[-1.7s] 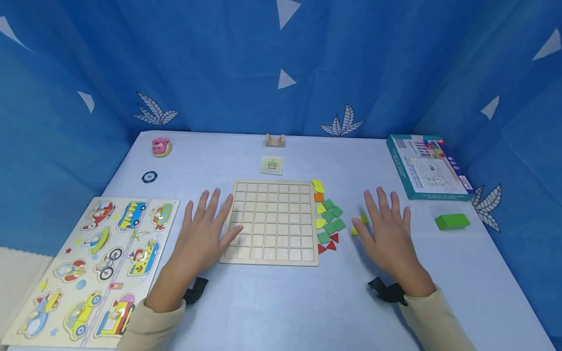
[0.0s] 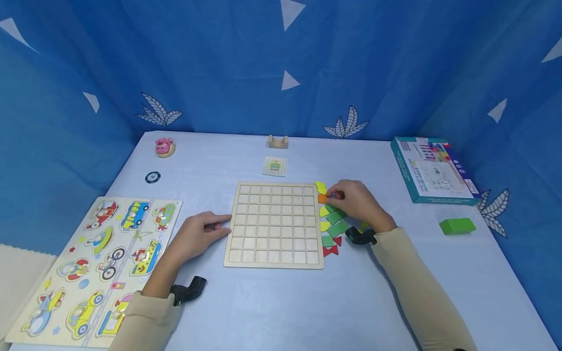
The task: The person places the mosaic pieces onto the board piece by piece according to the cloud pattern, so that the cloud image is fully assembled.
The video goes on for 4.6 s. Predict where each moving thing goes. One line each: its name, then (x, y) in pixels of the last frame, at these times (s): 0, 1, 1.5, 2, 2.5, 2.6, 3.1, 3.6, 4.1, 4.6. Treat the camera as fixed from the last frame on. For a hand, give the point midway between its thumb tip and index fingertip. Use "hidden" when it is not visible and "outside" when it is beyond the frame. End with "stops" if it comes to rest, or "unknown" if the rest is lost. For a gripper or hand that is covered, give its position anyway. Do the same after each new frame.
orange square tile: (322, 199) (323, 198) (322, 195) (302, 195) (286, 199) (284, 199) (277, 200) stops
right hand: (326, 201) (327, 200) (325, 196) (305, 197) (289, 199) (287, 199) (279, 200) (279, 200) (307, 196) (356, 215)

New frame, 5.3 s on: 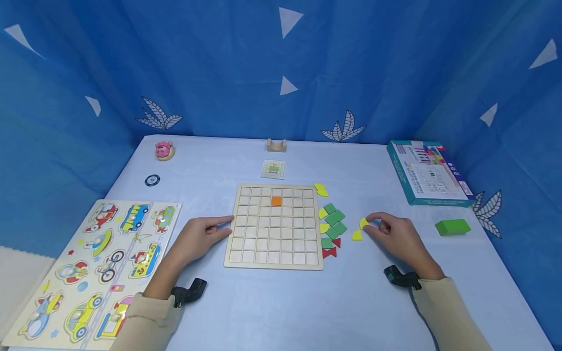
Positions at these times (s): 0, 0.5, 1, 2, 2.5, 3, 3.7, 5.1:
yellow quarter-circle tile: (364, 223) (363, 219) (365, 214) (359, 212) (358, 212) (340, 204) (293, 202) (287, 201)
right hand: (368, 227) (368, 224) (372, 218) (362, 216) (359, 216) (340, 208) (291, 204) (286, 199)

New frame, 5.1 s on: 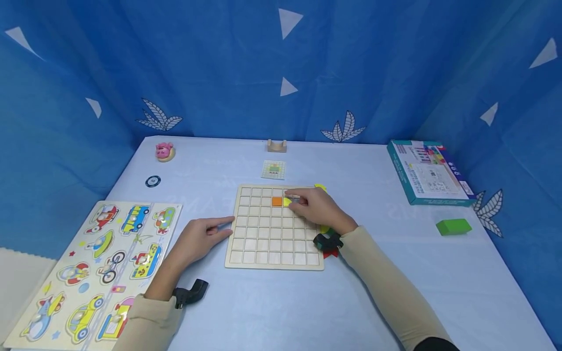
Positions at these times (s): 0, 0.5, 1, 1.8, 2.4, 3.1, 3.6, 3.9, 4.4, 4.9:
yellow quarter-circle tile: (323, 213) (323, 213) (323, 213) (323, 213) (323, 211) (300, 210) stops
right hand: (287, 199) (322, 194) (324, 214) (320, 216) (321, 214) (299, 212) (305, 216) (303, 217) stops

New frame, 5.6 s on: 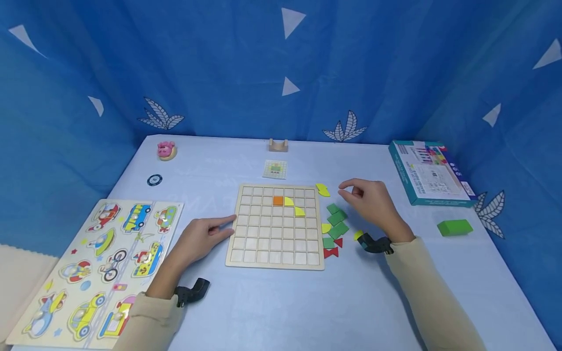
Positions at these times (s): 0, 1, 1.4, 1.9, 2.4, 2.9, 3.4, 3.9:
yellow quarter-circle tile: (326, 228) (326, 226) (327, 226) (327, 225) (327, 223) (313, 231) (312, 231) (301, 223)
right hand: (339, 194) (329, 233) (329, 232) (329, 231) (329, 229) (315, 237) (313, 236) (301, 228)

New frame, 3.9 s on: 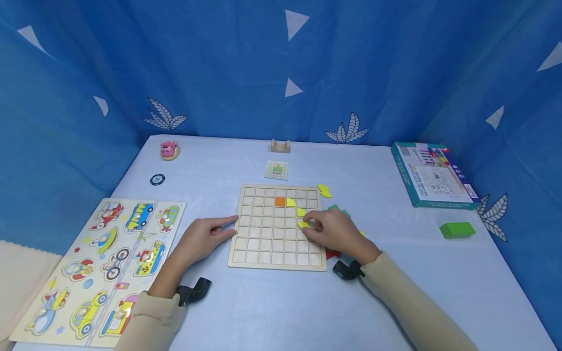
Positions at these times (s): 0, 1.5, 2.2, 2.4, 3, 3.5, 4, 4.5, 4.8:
green square tile: (342, 229) (342, 229) (342, 229) (342, 229) (342, 229) (343, 228) (345, 226) (326, 218) (341, 226)
right hand: (303, 229) (305, 225) (336, 216) (348, 228) (346, 234) (347, 234) (349, 232) (330, 223) (345, 232)

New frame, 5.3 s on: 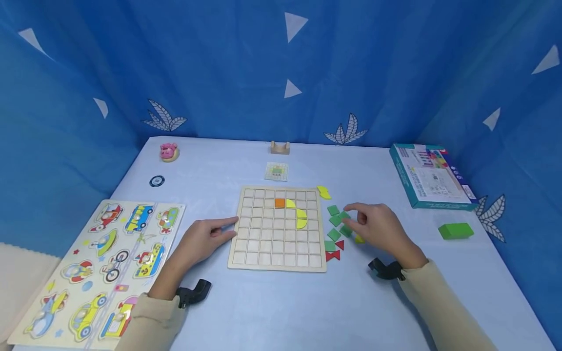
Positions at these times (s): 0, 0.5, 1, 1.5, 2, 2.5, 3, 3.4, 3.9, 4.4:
yellow quarter-circle tile: (359, 239) (359, 236) (356, 236) (333, 221) (277, 203) (270, 203) stops
right hand: (346, 219) (365, 239) (361, 241) (336, 225) (278, 207) (269, 204) (293, 193) (330, 195) (327, 194) (330, 200)

